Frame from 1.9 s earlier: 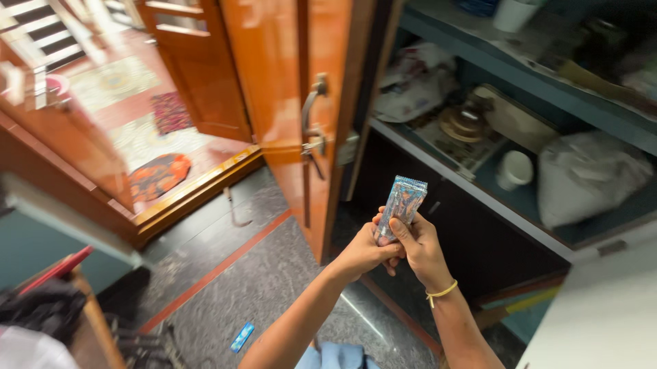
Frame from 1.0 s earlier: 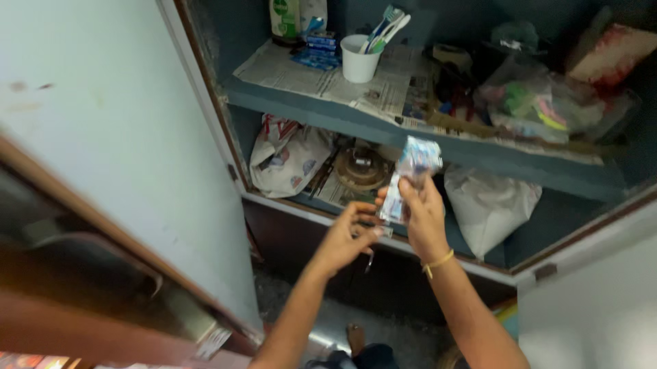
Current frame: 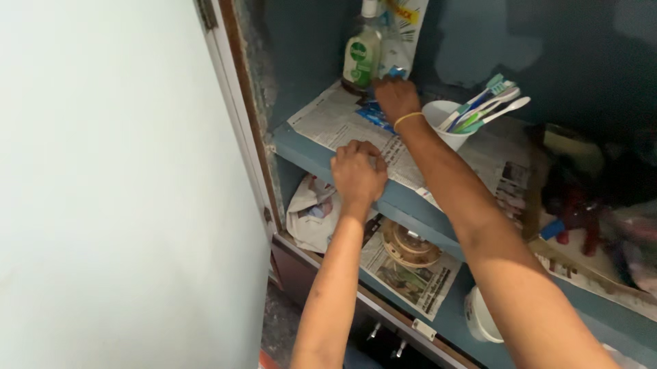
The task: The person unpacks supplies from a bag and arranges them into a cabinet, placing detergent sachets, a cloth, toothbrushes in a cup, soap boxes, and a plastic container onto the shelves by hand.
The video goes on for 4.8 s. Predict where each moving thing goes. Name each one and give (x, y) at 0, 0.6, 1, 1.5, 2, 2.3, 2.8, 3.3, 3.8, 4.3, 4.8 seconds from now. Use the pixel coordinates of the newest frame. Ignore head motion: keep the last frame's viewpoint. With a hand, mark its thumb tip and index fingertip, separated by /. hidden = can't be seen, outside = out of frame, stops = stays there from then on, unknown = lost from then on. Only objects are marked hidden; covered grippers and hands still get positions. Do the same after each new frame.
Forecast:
blue and silver detergent sachets: (390, 80) (376, 104) (369, 108) (372, 113) (371, 111) (372, 110) (372, 106) (373, 109) (370, 115) (370, 115) hidden
left hand: (381, 160)/(377, 154) (379, 158)/(376, 154) (377, 156)/(375, 154) (375, 156)/(373, 152) (375, 157)/(373, 153) (374, 155)/(372, 152) (374, 156)/(373, 153) (372, 155)/(372, 152) (353, 184)/(344, 163) outside unknown
right hand: (386, 94)/(382, 89) (380, 131)/(395, 103) (369, 128)/(373, 94) (373, 134)/(392, 115) (373, 132)/(374, 96) (372, 127)/(382, 102) (379, 126)/(369, 88) (364, 110)/(356, 65) (259, 206)/(273, 181) outside unknown

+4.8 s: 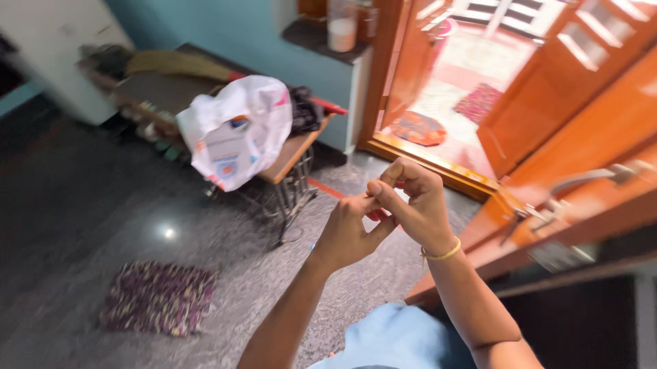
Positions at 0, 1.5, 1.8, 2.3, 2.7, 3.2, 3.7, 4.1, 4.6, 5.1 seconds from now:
white printed shopping bag: (237, 129) (274, 117) (255, 105) (250, 108) (245, 97) (244, 99) (243, 97) (242, 97) (240, 97) (231, 90)
left hand: (398, 220)/(392, 208) (198, 58)/(203, 29) (197, 58)/(205, 27) (191, 68)/(200, 36) (187, 56)/(190, 20) (185, 62)/(191, 29) (185, 66)/(189, 34) (190, 70)/(195, 37) (192, 75)/(194, 41) (191, 70)/(191, 34)
right hand: (373, 187)/(383, 193) (272, 77)/(282, 52) (258, 76)/(259, 76) (268, 132)/(279, 111) (264, 144)/(260, 116) (265, 144)/(272, 127) (254, 120)/(261, 113) (239, 132)/(242, 112) (247, 125)/(242, 121) (256, 108)/(266, 116)

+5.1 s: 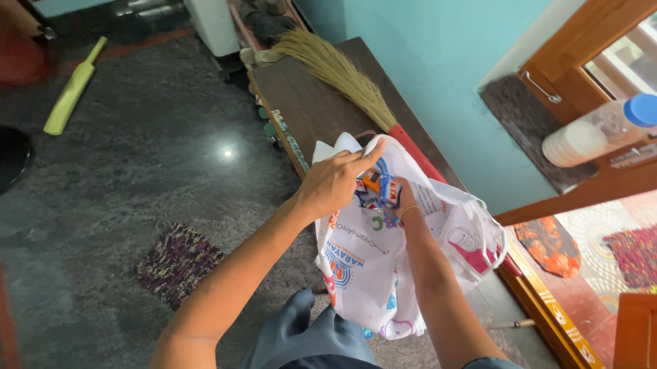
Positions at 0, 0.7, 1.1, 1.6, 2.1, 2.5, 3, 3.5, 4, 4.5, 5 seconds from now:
white printed shopping bag: (392, 240) (392, 238) (394, 228) (372, 238) (378, 256) (378, 256) (378, 256) (378, 256) hidden hidden hidden
stack of blue ETA soap bars: (389, 191) (373, 210) (390, 192) (426, 230) (458, 285) (464, 303) outside outside outside hidden hidden
small silver sachet: hidden hidden hidden (404, 217) (443, 259) (416, 221) hidden hidden hidden hidden hidden
left hand: (351, 176)/(380, 137) (351, 175)/(380, 137) (356, 160)/(377, 130) (402, 215)/(383, 230) (421, 228)/(414, 222) (418, 216)/(410, 213) (505, 361)/outside outside outside unknown
right hand: (383, 177)/(389, 185) (361, 214)/(378, 196) (380, 184)/(384, 182) (436, 217)/(428, 213) (472, 274)/(468, 264) (493, 301)/(481, 289) outside outside unknown

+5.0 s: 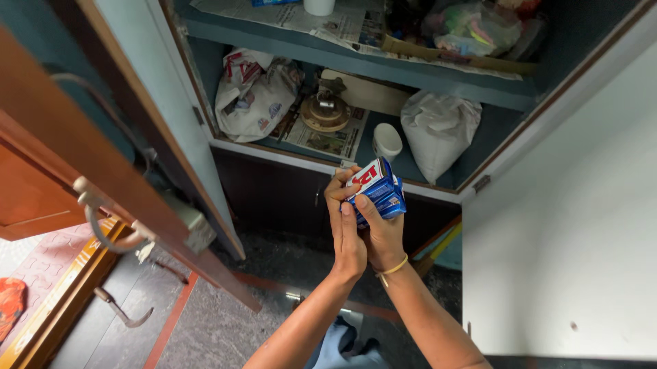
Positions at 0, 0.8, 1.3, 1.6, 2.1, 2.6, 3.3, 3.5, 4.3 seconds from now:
blue and silver detergent sachets: (273, 2) (273, 2) (273, 2) (273, 2) outside outside outside stops
stack of blue ETA soap bars: (375, 193) outside outside outside outside outside outside outside outside
left hand: (347, 204)/(357, 187) (274, 30)/(278, 30) outside outside outside outside outside outside outside
right hand: (361, 198)/(364, 183) outside outside outside outside outside outside outside outside

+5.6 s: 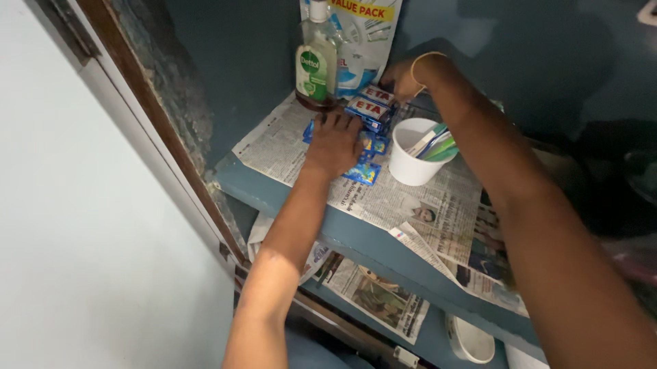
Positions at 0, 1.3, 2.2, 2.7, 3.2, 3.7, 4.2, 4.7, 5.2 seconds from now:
stack of blue ETA soap bars: (379, 96) outside hidden hidden hidden hidden hidden hidden hidden
left hand: (361, 142)/(356, 122) outside unknown
right hand: (400, 102)/(383, 90) outside unknown

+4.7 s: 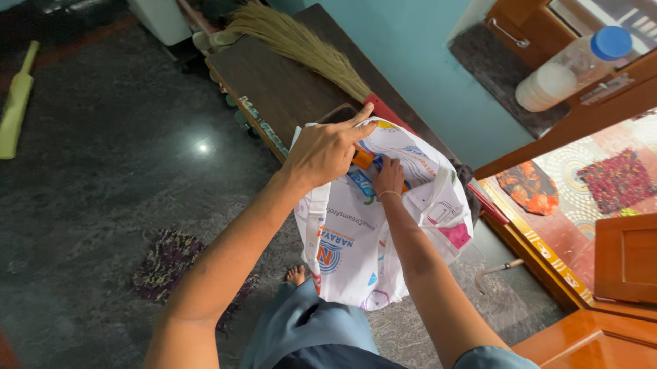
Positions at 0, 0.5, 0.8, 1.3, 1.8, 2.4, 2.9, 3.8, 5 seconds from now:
white printed shopping bag: (378, 215) (373, 213) (376, 202) (372, 208) (373, 205) (370, 204) (366, 204) (373, 212) (352, 213)
bunch of orange and blue soap packs: (362, 160) (366, 155) (368, 151) (379, 158) (385, 196) hidden hidden hidden (385, 202)
left hand: (349, 142)/(370, 127) (348, 136)/(367, 121) (361, 135)/(377, 122) (360, 141)/(382, 119) (365, 136)/(390, 107) (364, 140)/(376, 102) (367, 144)/(377, 108) (365, 149)/(380, 115) (385, 158)/(399, 161)
right hand: (374, 176)/(383, 161) (357, 166)/(355, 151) (345, 142)/(368, 127) (375, 164)/(387, 148) (392, 209)/(383, 191) (378, 193)/(382, 182) (368, 188)/(367, 180) (385, 209)/(378, 200) (399, 190)/(378, 186)

